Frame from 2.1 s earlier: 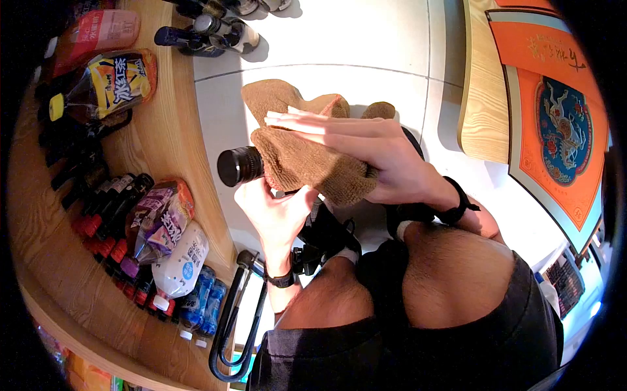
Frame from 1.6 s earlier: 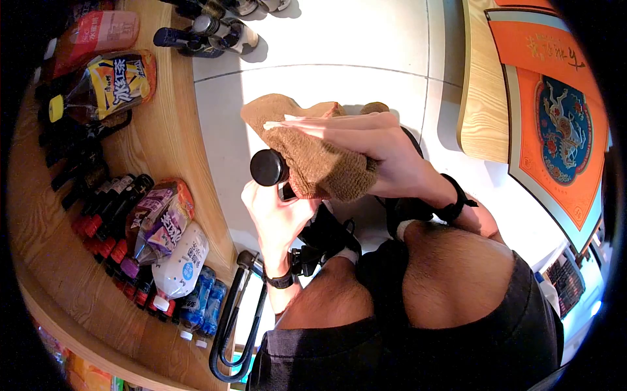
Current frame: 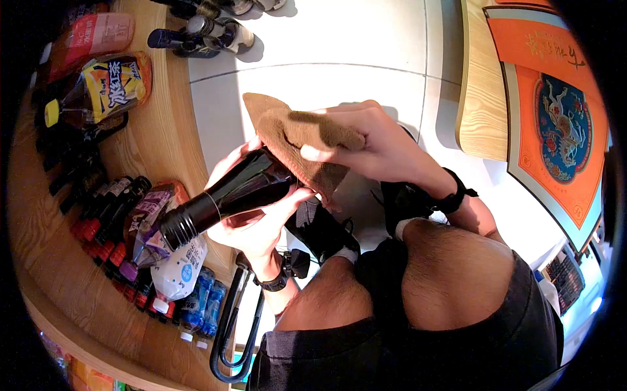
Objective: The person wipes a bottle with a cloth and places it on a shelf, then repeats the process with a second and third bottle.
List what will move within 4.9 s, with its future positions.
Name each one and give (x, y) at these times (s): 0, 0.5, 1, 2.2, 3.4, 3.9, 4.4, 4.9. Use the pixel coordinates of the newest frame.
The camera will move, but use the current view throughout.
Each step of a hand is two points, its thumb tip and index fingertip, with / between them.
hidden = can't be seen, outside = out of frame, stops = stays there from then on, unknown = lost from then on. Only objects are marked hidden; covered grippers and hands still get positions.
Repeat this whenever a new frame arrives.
small dark wine bottle with black cap: (260, 180) (283, 186) (302, 190) (315, 178) (297, 163) (295, 160) (307, 166) (305, 166)
brown cloth: (306, 142) (326, 127) (335, 132) (365, 161) (357, 141) (350, 132) (364, 147) (360, 146)
left hand: (311, 186)/(236, 143) (335, 205)/(261, 152) (345, 218)/(285, 153) (341, 218)/(300, 140) (347, 178)/(277, 139) (345, 173)/(270, 147) (352, 182)/(272, 113) (350, 187)/(290, 134)
right hand: (318, 155)/(298, 121) (317, 126)/(303, 120) (315, 119)/(309, 136) (325, 114)/(318, 137) (332, 100)/(318, 117) (325, 101)/(313, 117) (333, 103)/(322, 124) (330, 101)/(324, 130)

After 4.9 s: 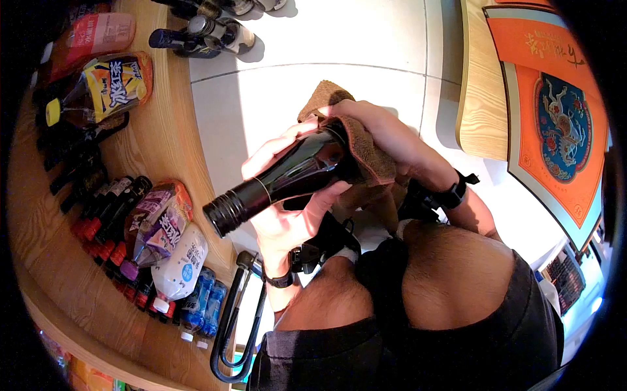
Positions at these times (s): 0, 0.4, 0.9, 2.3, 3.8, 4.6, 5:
small dark wine bottle with black cap: (306, 164) (305, 158) (306, 158) (299, 165) (358, 182) (314, 179) (293, 179)
brown cloth: (361, 145) (357, 144) (351, 134) (333, 118) (347, 134) (298, 145) (305, 147)
left hand: (351, 186)/(291, 133) (352, 173)/(284, 127) (352, 172)/(292, 123) (359, 179)/(284, 126) (369, 184)/(358, 149) (344, 193)/(339, 162) (328, 199)/(332, 176)
right hand: (331, 101)/(324, 129) (331, 99)/(327, 128) (333, 97)/(335, 118) (326, 140)/(339, 95) (333, 142)/(339, 110) (296, 197)/(298, 109) (310, 185)/(307, 108)

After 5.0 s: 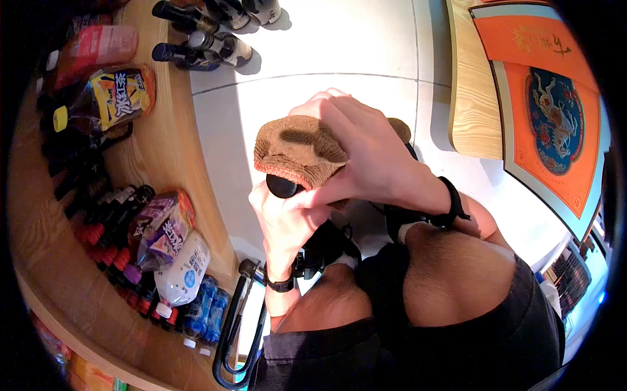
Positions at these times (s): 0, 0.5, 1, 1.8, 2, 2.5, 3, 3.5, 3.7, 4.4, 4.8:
small dark wine bottle with black cap: (290, 184) (305, 187) (294, 181) (287, 176) (286, 176) (292, 176) (297, 171) (307, 176) (307, 176) (291, 178) (281, 173)
brown cloth: (299, 152) (314, 147) (314, 142) (324, 141) (327, 142) (339, 115) (333, 116) (339, 116) stops
left hand: (325, 202)/(327, 181) (328, 199)/(306, 173) (331, 197)/(288, 142) (338, 195)/(277, 139) (336, 195)/(277, 140) (339, 197)/(277, 137) (340, 187)/(281, 134) (350, 189)/(297, 138) (346, 188)/(296, 138) (335, 190)/(272, 143) (326, 183)/(255, 141)
right hand: (305, 188)/(300, 115) (326, 224)/(307, 145) (325, 214)/(307, 148) (329, 196)/(305, 126) (335, 198)/(305, 128) (337, 140)/(326, 106) (332, 131)/(315, 123) (321, 121)/(338, 133) (323, 127)/(338, 131) (316, 142)/(317, 115) (325, 173)/(316, 110)

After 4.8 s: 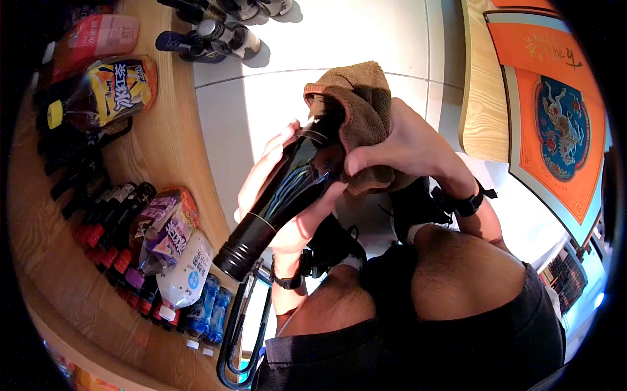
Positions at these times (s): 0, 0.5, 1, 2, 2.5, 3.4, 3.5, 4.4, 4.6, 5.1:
small dark wine bottle with black cap: (302, 176) (302, 175) (297, 172) (297, 176) (294, 183) (284, 189) (285, 187) (299, 176) (305, 170) (315, 164)
brown cloth: (361, 117) (360, 117) (358, 117) (351, 116) (347, 126) (340, 113) (345, 110) (360, 120) (365, 123) (377, 123)
left hand: (348, 187)/(276, 141) (346, 182)/(280, 138) (341, 179)/(272, 135) (342, 191)/(273, 136) (338, 194)/(271, 151) (337, 196)/(269, 146) (343, 201)/(264, 147) (344, 172)/(285, 132) (353, 172)/(291, 128) (347, 168)/(311, 125)
right hand: (345, 175)/(333, 108) (343, 170)/(338, 123) (342, 165)/(348, 131) (341, 176)/(327, 114) (337, 177)/(328, 134) (332, 177)/(325, 136) (334, 177)/(321, 127) (343, 159)/(337, 130) (347, 153)/(342, 132) (383, 174)/(354, 113)

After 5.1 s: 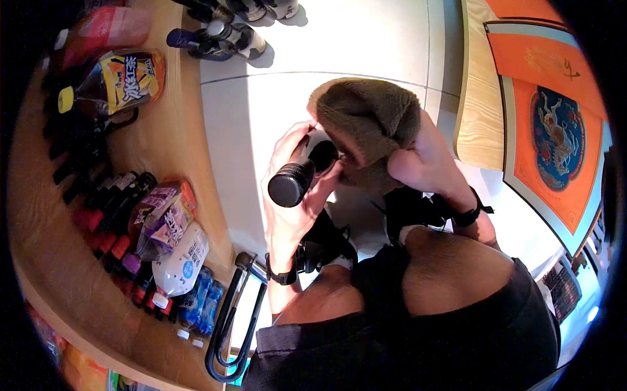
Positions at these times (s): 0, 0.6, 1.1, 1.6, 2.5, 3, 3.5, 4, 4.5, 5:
small dark wine bottle with black cap: (310, 161) hidden hidden (324, 176) (320, 175) (237, 169) (160, 170) (119, 164) (116, 157) (121, 151)
brown cloth: (367, 125) (341, 163) (351, 162) (369, 140) (363, 135) (362, 127) (356, 139) (361, 147) stops
left hand: (340, 166)/(308, 125) (336, 181)/(331, 150) (337, 182)/(333, 152) (330, 179)/(324, 148) (337, 182)/(318, 140) (270, 156)/(219, 139) (185, 150)/(147, 151) (128, 138)/(114, 150) (123, 128)/(109, 146) (127, 125)/(117, 141)
right hand: (369, 170)/(348, 115) (345, 195)/(339, 133) (345, 173)/(334, 141) (361, 149)/(333, 111) (351, 139)/(338, 114) (347, 123)/(342, 109) (350, 129)/(333, 105) (355, 132)/(341, 118) (348, 133)/(336, 121) (347, 132)/(337, 119)

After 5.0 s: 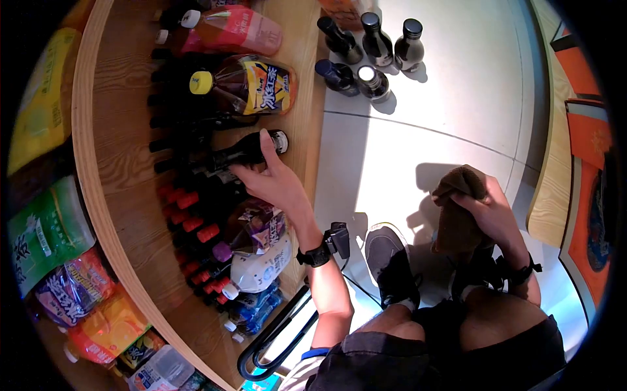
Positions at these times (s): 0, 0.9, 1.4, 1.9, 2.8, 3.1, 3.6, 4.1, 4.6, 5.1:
small dark wine bottle with black cap: (250, 150) (303, 186) (335, 234) (315, 198) (307, 201) (296, 187) (269, 174) (263, 165) (259, 164) (258, 164)
brown cloth: (458, 207) (410, 219) (411, 235) (392, 243) (387, 223) (382, 214) (384, 170) (384, 160) (389, 160) (390, 162)
left hand: (265, 130)/(245, 139) (332, 189)/(287, 159) (372, 272)/(331, 210) (345, 240)/(281, 175) (352, 203)/(285, 175) (338, 178)/(279, 168) (299, 157)/(255, 163) (286, 149)/(247, 160) (285, 146)/(245, 158) (289, 145)/(232, 168)
right hand: (455, 194)/(448, 180) (380, 177)/(365, 170) (376, 194)/(356, 189) (365, 216)/(351, 179) (352, 217)/(368, 178) (342, 200)/(338, 154) (312, 176)/(300, 143) (306, 170)/(294, 136) (312, 170)/(296, 137) (314, 172)/(299, 137)

